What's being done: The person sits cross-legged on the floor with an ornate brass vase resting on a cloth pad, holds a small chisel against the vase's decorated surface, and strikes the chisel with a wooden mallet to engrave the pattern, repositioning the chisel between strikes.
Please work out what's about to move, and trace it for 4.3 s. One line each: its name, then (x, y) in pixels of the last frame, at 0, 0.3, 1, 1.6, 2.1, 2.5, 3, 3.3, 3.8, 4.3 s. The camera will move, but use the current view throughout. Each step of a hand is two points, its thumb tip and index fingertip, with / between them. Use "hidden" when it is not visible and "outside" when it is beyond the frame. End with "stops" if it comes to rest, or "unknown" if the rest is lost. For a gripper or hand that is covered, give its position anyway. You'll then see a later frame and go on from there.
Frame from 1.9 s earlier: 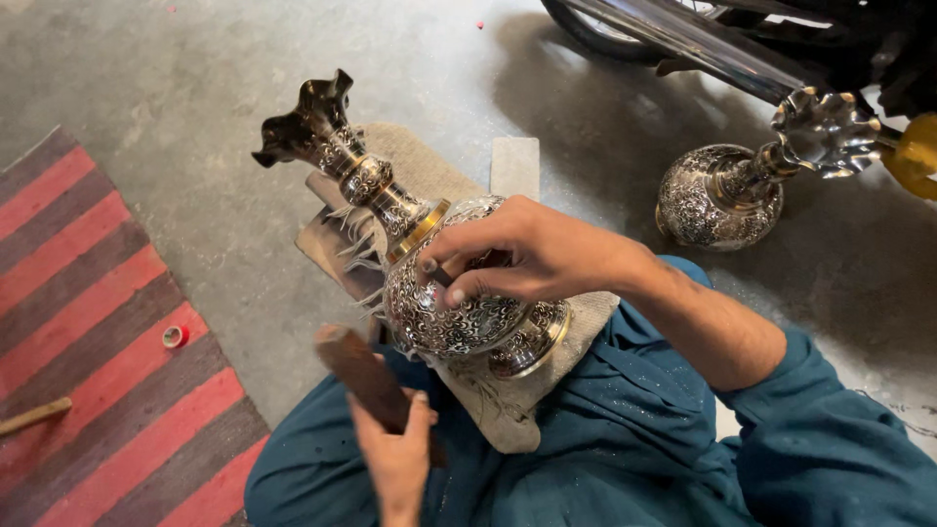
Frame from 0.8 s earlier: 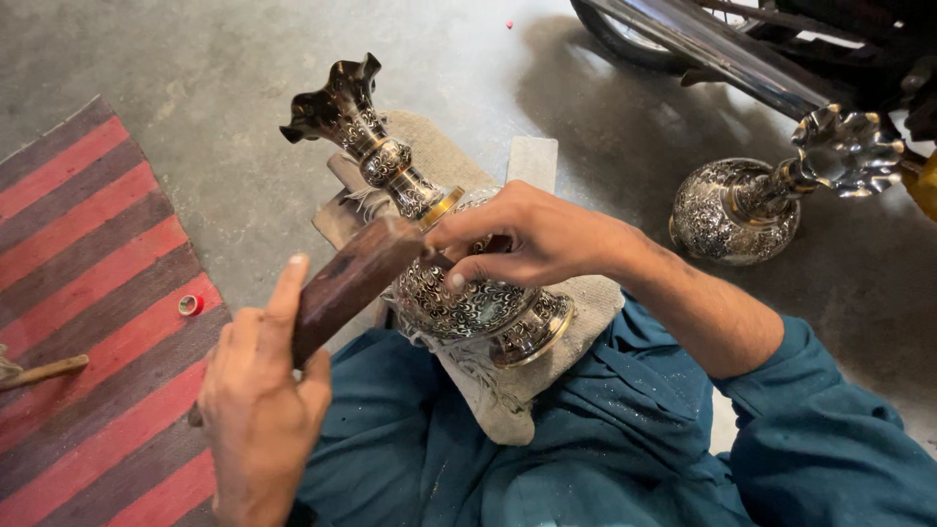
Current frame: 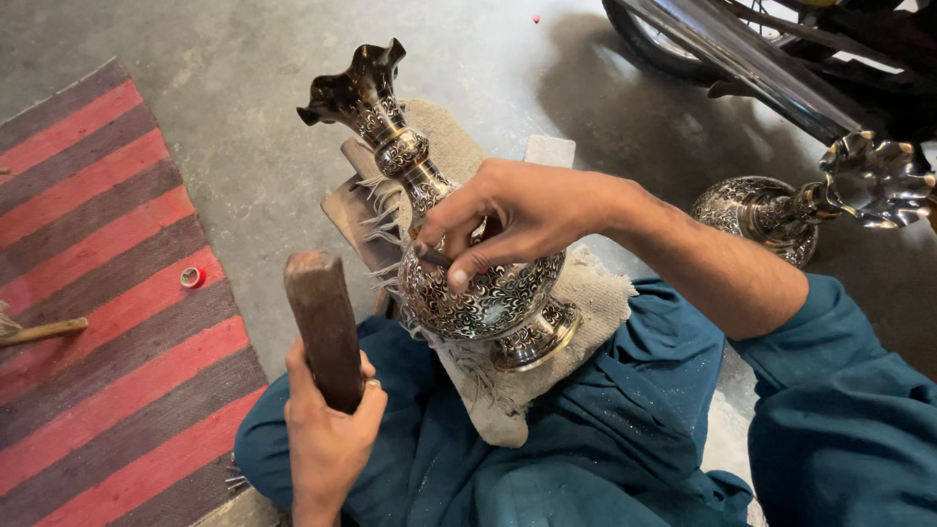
dark wooden mallet: (328, 341) (298, 317) (338, 293) (351, 289) (334, 288) (344, 285) (306, 299) (302, 288) (343, 279) (331, 270)
left hand: (374, 381)/(321, 330) (362, 352)/(309, 311) (344, 338)/(292, 255) (344, 335)/(302, 260) (336, 332)/(282, 261) (334, 331)/(291, 261) (354, 334)/(317, 306) (351, 334)/(304, 275) (341, 325)/(301, 249) (319, 319)/(287, 251)
right hand: (457, 286)/(422, 259) (453, 288)/(419, 259) (452, 285)/(424, 267) (456, 285)/(435, 271) (456, 283)/(427, 271) (454, 284)/(436, 279) (451, 283)/(425, 268) (452, 283)/(430, 271) (452, 279)/(429, 270) (444, 277)/(411, 267)

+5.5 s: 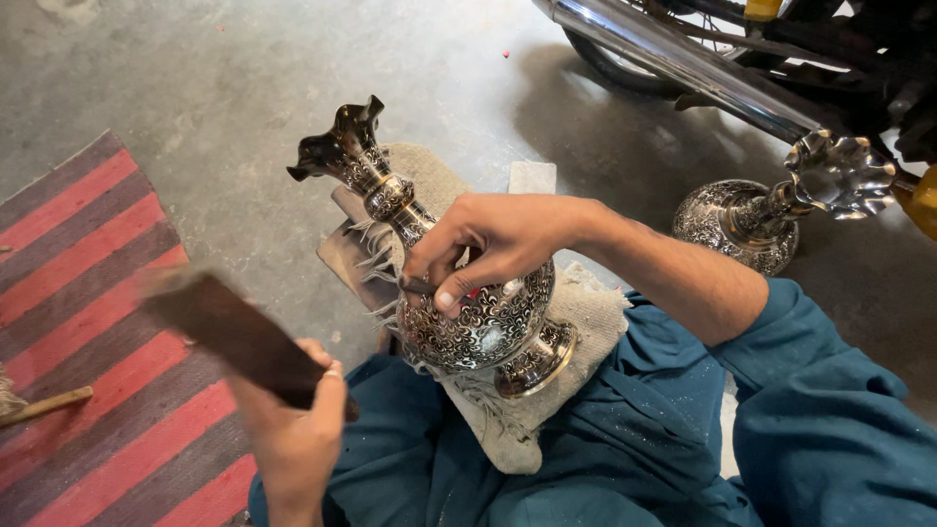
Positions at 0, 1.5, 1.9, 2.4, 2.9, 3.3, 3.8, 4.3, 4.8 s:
dark wooden mallet: (252, 346) (360, 357) (320, 408) (376, 466) (415, 438) hidden hidden hidden hidden
small metal chisel: (417, 285) (439, 300) (457, 217) (506, 265) (593, 261) (635, 287) (663, 305) (609, 255) (642, 220)
engraved brass vase: (451, 275) (451, 275) (451, 275) (451, 275) (451, 275) (451, 275) (455, 266) (462, 249) (454, 253)
left hand: (336, 369)/(280, 331) (344, 392)/(314, 337) (364, 424)/(327, 405) (438, 425)/(399, 419) (445, 454)/(406, 426) (539, 410)/(546, 381) (557, 358)/(557, 356) (586, 342)/(584, 335) (576, 367)/(586, 352)
right hand: (444, 312)/(415, 305) (450, 327)/(416, 312) (470, 229)/(439, 213) (503, 289)/(491, 263) (579, 272)/(581, 256) (625, 291)/(632, 269) (651, 306)/(659, 291) (593, 264)/(601, 239) (632, 214)/(643, 203)

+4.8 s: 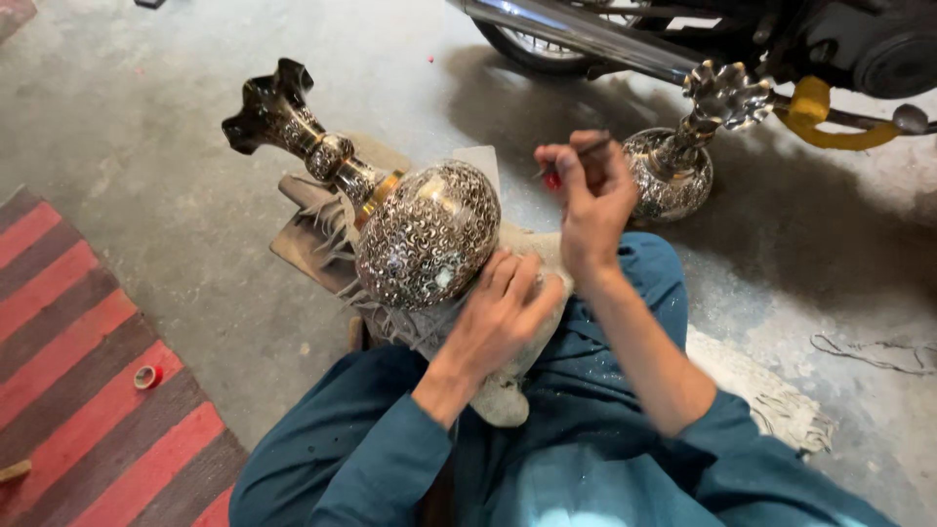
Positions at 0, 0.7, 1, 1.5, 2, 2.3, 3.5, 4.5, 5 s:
dark wooden mallet: hidden (444, 418) (444, 418) (439, 430) (307, 336) (308, 252) (313, 226) (312, 211) (289, 224)
small metal chisel: (574, 155) (554, 181) (539, 181) (430, 214) (428, 213) (427, 218) (423, 219) (420, 221) (426, 210)
left hand: (542, 303)/(548, 285) (224, 100)/(246, 116) (260, 197)/(196, 166) (463, 461)/(436, 431) (340, 388)/(295, 351) (280, 352)/(242, 250) (254, 313)/(260, 214) (252, 299)/(233, 198) (233, 311)/(218, 220)
right hand: (565, 151)/(572, 140) (550, 178)/(558, 167) (525, 185)/(531, 162) (432, 236)/(414, 202) (426, 233)/(416, 200) (430, 235)/(418, 204) (428, 236)/(409, 199) (428, 238)/(407, 215) (428, 235)/(408, 208)

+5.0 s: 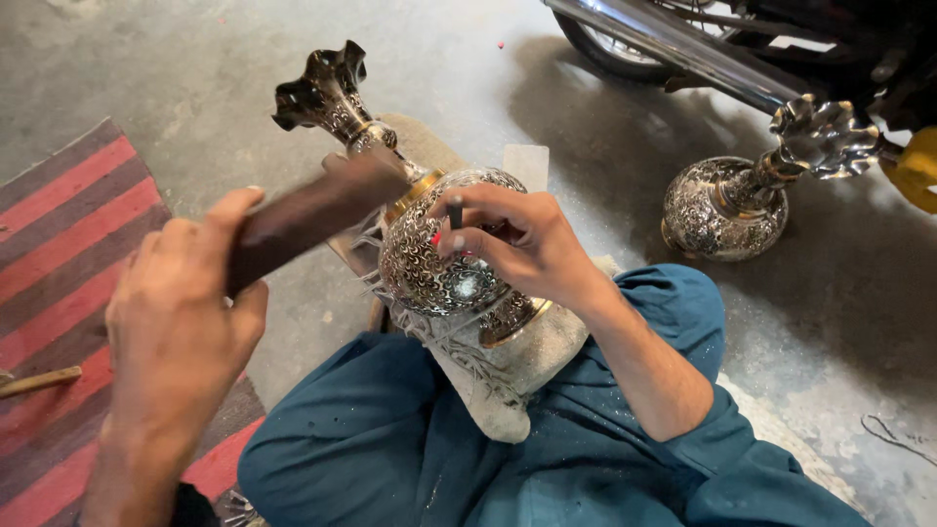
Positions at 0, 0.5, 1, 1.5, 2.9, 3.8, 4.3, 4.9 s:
dark wooden mallet: (293, 230) (290, 190) (312, 235) (297, 229) (352, 241) (351, 222) (358, 233) (354, 237)
small metal chisel: (455, 215) (452, 224) (453, 225) (453, 223) (462, 228) (458, 231) (456, 234) (461, 217)
left hand: (251, 284)/(248, 196) (284, 291)/(235, 177) (258, 268)/(289, 185) (253, 264)/(279, 181) (273, 293)/(306, 193) (279, 272)/(272, 162) (280, 279)/(283, 180) (289, 319)/(270, 219)
right hand: (453, 240)/(437, 210) (452, 243)/(439, 204) (456, 241)/(440, 204) (456, 243)/(442, 211) (459, 250)/(449, 223) (456, 250)/(444, 219) (455, 255)/(447, 233) (455, 246)/(438, 210)

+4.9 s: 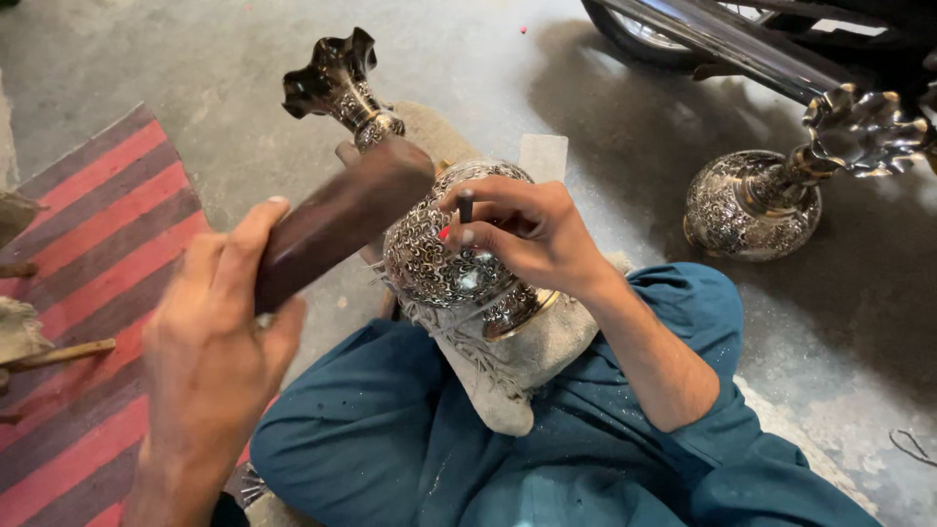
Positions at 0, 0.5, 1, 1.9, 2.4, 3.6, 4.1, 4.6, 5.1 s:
dark wooden mallet: (329, 231) (334, 240) (348, 219) (283, 195) (334, 233) (335, 258) (331, 259) (335, 262) (281, 251)
small metal chisel: (466, 209) (460, 222) (458, 222) (456, 223) (453, 224) (448, 228) (444, 229) (442, 231) (446, 225)
left hand: (293, 305)/(272, 207) (324, 319)/(280, 224) (323, 296)/(301, 174) (299, 288)/(259, 187) (315, 294)/(271, 194) (286, 306)/(288, 226) (287, 305)/(280, 234) (296, 315)/(285, 231) (298, 315)/(245, 251)
right hand: (458, 238)/(442, 202) (457, 242)/(444, 211) (457, 244)/(448, 216) (458, 243)/(442, 212) (457, 245)/(440, 213) (452, 245)/(428, 213) (450, 247)/(425, 222) (451, 246)/(423, 218) (449, 247)/(431, 214)

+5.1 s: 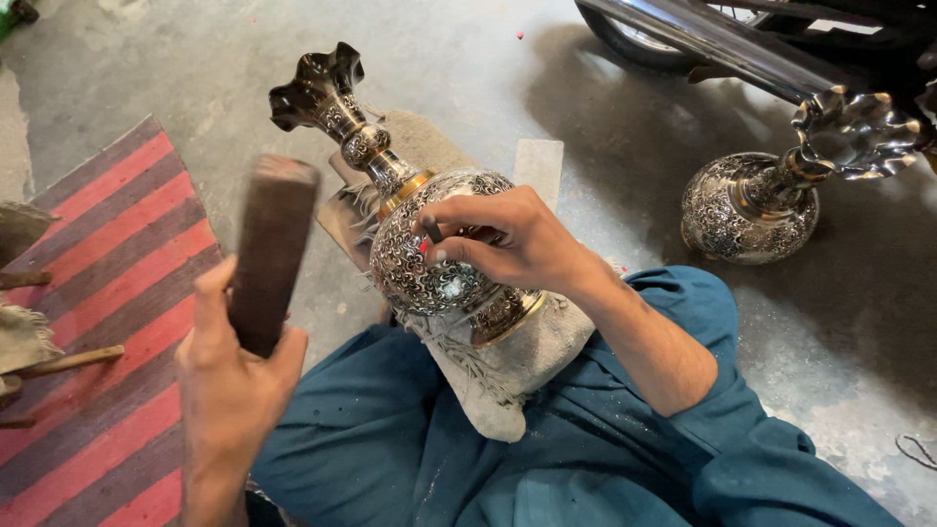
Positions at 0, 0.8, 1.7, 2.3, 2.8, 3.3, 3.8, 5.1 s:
dark wooden mallet: (271, 261) (275, 254) (426, 400) (415, 444) (415, 444) (405, 417) (315, 311) (315, 238)
small metal chisel: (433, 233) (428, 232) (588, 194) (583, 172) (573, 176) (478, 217) (466, 221) (455, 221)
left hand: (290, 322)/(237, 261) (257, 309)/(213, 216) (442, 417)/(407, 370) (484, 348)/(502, 310) (469, 366)/(476, 321) (434, 441)/(414, 416) (329, 390)/(270, 314) (273, 328)/(240, 210)
right hand: (437, 255)/(418, 222) (436, 253)/(415, 221) (587, 194)/(584, 177) (582, 164)/(585, 147) (567, 180)/(569, 161) (467, 237)/(458, 209) (456, 242)/(447, 220) (449, 242)/(439, 213)

